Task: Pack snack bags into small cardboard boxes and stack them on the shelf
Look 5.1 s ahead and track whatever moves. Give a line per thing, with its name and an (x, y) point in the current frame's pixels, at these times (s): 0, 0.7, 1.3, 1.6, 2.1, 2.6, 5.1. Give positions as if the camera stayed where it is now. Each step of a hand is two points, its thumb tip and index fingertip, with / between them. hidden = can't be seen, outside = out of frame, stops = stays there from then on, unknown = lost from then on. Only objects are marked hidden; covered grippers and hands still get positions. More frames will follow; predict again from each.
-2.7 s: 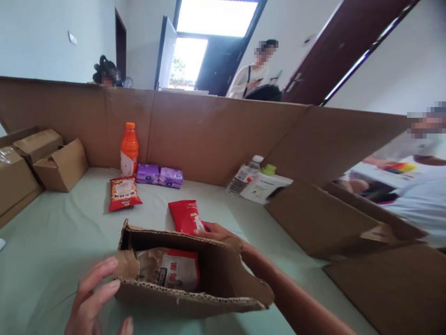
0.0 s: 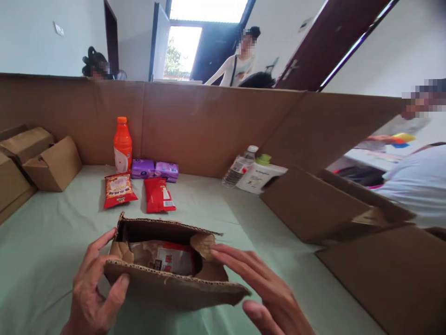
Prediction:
taped cardboard box: (171, 265) (172, 253) (178, 255) (180, 254) (178, 255) (121, 258) (24, 198)
small brown cardboard box: (390, 277) (390, 277) (390, 277) (390, 277) (390, 277) hidden (213, 252)
left hand: (119, 269)/(123, 267) (120, 258)/(123, 255) (121, 263)/(129, 260) (124, 258)/(126, 261) (137, 267)/(144, 239) (98, 306)/(98, 263) (140, 280)/(125, 227)
right hand: (237, 300)/(212, 250) (204, 246)/(208, 208) (191, 208)/(198, 221) (193, 206)/(196, 219) (211, 308)/(195, 259) (173, 265)/(160, 244) (238, 275)/(236, 295)

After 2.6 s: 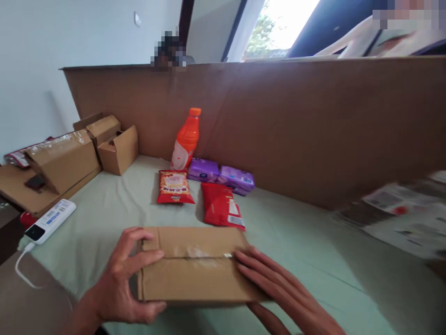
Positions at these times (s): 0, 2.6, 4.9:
taped cardboard box: (195, 265) (100, 170) (100, 170)
red snack bag: (222, 206) (222, 206) (200, 245)
left hand: (155, 296)/(165, 258) (200, 292)/(190, 227) unknown
right hand: (253, 300)/(240, 266) outside (248, 270)/(253, 273)

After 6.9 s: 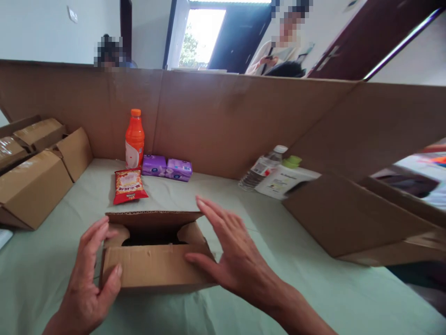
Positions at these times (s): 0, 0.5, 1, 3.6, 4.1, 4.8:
small brown cardboard box: (157, 253) (154, 257) (64, 215) (88, 162) stops
cardboard box with barcode flap: (362, 221) (362, 221) (362, 221) (148, 252) (136, 253) (141, 258)
red and cream patterned snack bag: (129, 185) (129, 185) (129, 185) (129, 185) (132, 192) (141, 237)
left hand: (114, 261)/(108, 227) (123, 296)/(128, 253) (63, 233)/(51, 223) (106, 288)/(90, 220) (104, 288)/(92, 226) (101, 292)/(95, 220)
right hand: (190, 254)/(190, 214) (205, 276)/(189, 244) (119, 240)/(114, 224) (177, 198)/(177, 203) (147, 196)/(154, 197) (180, 244)/(194, 265)

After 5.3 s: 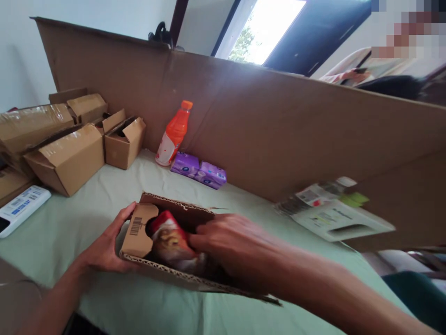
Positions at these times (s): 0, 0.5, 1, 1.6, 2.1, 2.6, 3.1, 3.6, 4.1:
cardboard box with barcode flap: (185, 249) (187, 241) (218, 241) (202, 243) (162, 228) (99, 164) (96, 172) stops
left hand: (141, 271)/(135, 203) (136, 260)/(132, 206) (138, 243)/(142, 216) (138, 244)/(148, 217) (123, 257)/(136, 231) (96, 184)/(78, 167) (126, 250)/(126, 233) (123, 245)/(125, 229) (120, 261)/(119, 239)
right hand: (207, 250)/(206, 263) (264, 259)/(246, 250) (246, 283)/(236, 256) (221, 257)/(209, 236) (203, 219)/(194, 203) (145, 223)/(141, 217) (140, 224)/(136, 216) (133, 299)/(133, 265) outside/(136, 331)

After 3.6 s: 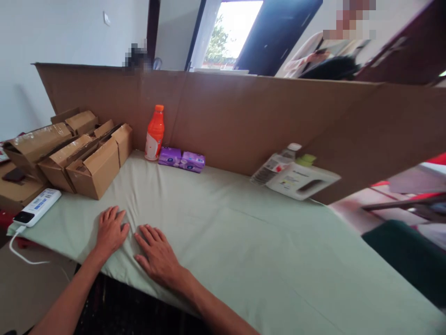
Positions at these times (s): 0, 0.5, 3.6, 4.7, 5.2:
cardboard box with barcode flap: (94, 168) (94, 168) (87, 171) stops
red and cream patterned snack bag: hidden hidden (91, 150) (171, 162) (171, 164)
left hand: (125, 223)/(125, 212) (123, 233)/(121, 220) (128, 183)/(125, 177) (127, 187)/(126, 176) (126, 188)/(127, 178)
right hand: (135, 258)/(133, 236) (144, 304)/(136, 270) (94, 157)/(97, 160) (182, 155)/(180, 158) (176, 157)/(179, 159)

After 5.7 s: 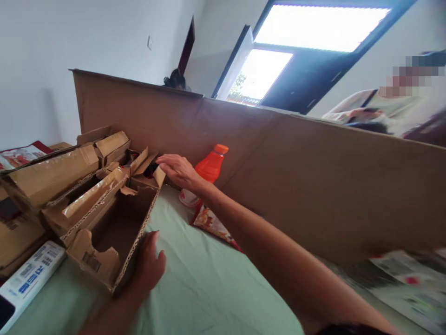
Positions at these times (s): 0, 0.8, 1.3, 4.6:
red snack bag: hidden hidden (156, 152) (243, 249)
right hand: (164, 167)/(158, 169) (149, 178)/(150, 173) (172, 145)/(170, 145) (148, 114)/(145, 117)

